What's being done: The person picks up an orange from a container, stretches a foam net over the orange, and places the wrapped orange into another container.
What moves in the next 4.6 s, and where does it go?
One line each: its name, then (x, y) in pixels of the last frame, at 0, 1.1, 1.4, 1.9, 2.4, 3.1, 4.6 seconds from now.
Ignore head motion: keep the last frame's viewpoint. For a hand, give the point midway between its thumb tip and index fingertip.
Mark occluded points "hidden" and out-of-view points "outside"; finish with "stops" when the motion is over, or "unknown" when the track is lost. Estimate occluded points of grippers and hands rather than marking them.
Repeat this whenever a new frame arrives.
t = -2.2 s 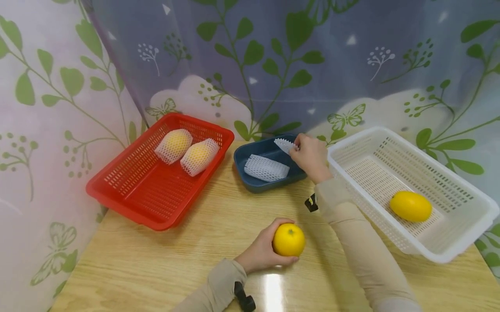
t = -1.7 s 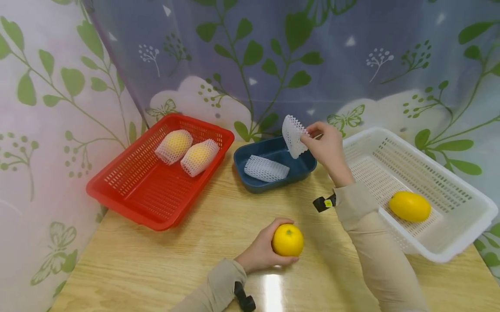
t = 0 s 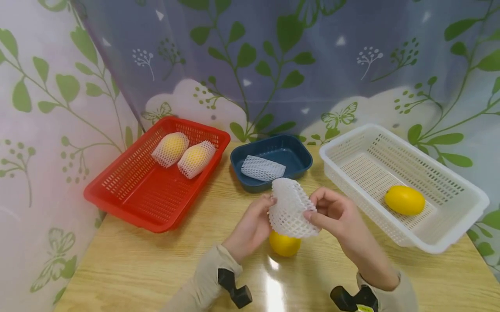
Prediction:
white foam net sleeve: (292, 209) (294, 220) (286, 222) (281, 224) (281, 223) (291, 236) (287, 225)
left hand: (275, 198) (278, 201) (276, 200) (284, 200) (285, 200) (286, 204) (268, 204)
right hand: (305, 208) (288, 204) (281, 205) (282, 205) (282, 205) (288, 207) (302, 206)

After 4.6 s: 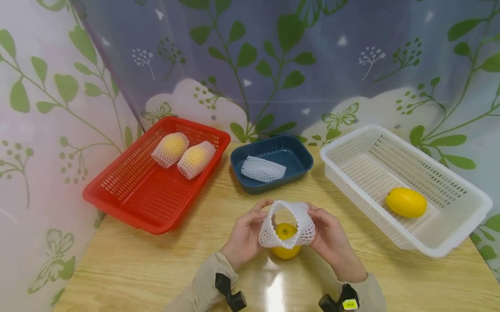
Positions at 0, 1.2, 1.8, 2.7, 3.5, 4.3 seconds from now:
yellow-orange fruit: (285, 241) (284, 236) (287, 236) (278, 230) stops
white foam net sleeve: (287, 227) (285, 242) (287, 242) (279, 233) stops
left hand: (268, 205) (270, 220) (285, 232) (282, 227) stops
right hand: (302, 208) (295, 221) (295, 221) (288, 218) (290, 214) (289, 219)

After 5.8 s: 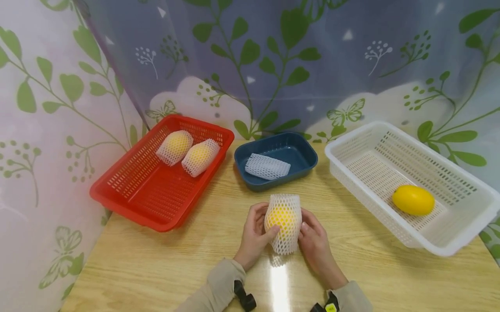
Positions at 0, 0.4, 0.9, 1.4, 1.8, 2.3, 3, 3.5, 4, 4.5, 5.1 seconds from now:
yellow-orange fruit: (283, 221) (284, 222) (286, 220) (291, 224) (289, 221) (287, 219) (271, 212) (240, 206) (195, 180) (154, 167) (145, 181)
white foam net sleeve: (284, 224) (285, 223) (286, 222) (291, 224) (289, 221) (287, 219) (273, 213) (242, 207) (197, 181) (155, 167) (145, 183)
left hand: (273, 211) (274, 211) (271, 209) (275, 212) (272, 210) (280, 211) (273, 208) (244, 202) (201, 177) (161, 166) (151, 181)
right hand: (295, 214) (295, 215) (299, 213) (300, 213) (299, 213) (297, 214) (291, 208) (276, 196) (237, 178) (207, 179) (196, 190)

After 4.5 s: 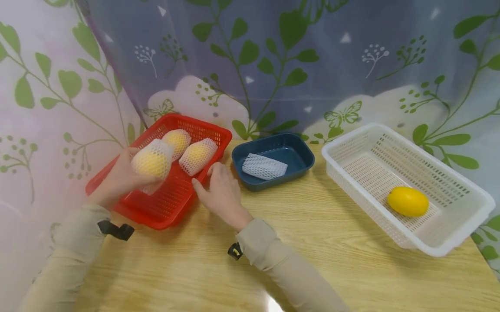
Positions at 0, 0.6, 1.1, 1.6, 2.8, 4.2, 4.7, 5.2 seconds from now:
yellow-orange fruit: (152, 165) (142, 179) (142, 182) (145, 181) stops
white foam net sleeve: (152, 165) (142, 181) (143, 183) (147, 182) stops
left hand: (159, 164) (148, 179) (150, 179) (149, 179) (159, 158) (333, 165) (340, 181) (348, 187)
right hand: (204, 178) (193, 189) (192, 190) (194, 193) (225, 181) (380, 165) (396, 186) (385, 197)

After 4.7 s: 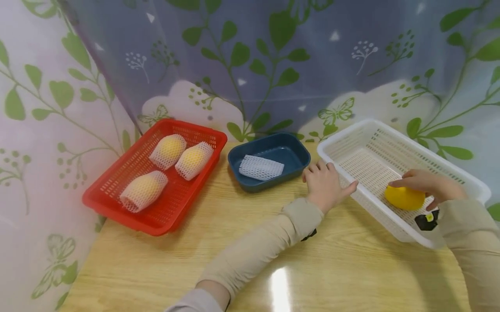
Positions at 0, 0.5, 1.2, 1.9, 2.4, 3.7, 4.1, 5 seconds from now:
yellow-orange fruit: (405, 196) (399, 195) (399, 188) (393, 164) (363, 163) (291, 224) (285, 230) (285, 234)
left hand: (336, 178) (344, 184) (348, 185) (345, 183) (313, 211) (290, 227) stops
right hand: (392, 180) (382, 192) (382, 182) (378, 159) (350, 161) (288, 219) (283, 222) (285, 184)

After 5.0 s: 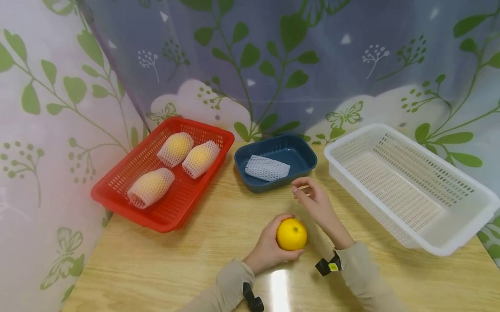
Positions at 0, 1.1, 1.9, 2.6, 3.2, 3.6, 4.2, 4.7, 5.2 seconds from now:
white foam net sleeve: (267, 168) (263, 168) (266, 163) (271, 147) (290, 152) (296, 184) (301, 212) (281, 215) (296, 230)
left hand: (297, 229) (297, 230) (297, 230) (285, 212) (273, 179) (278, 192) (273, 207) (276, 208) (272, 210)
right hand: (291, 185) (271, 171) (276, 166) (282, 156) (295, 172) (295, 195) (294, 216) (303, 214) (305, 218)

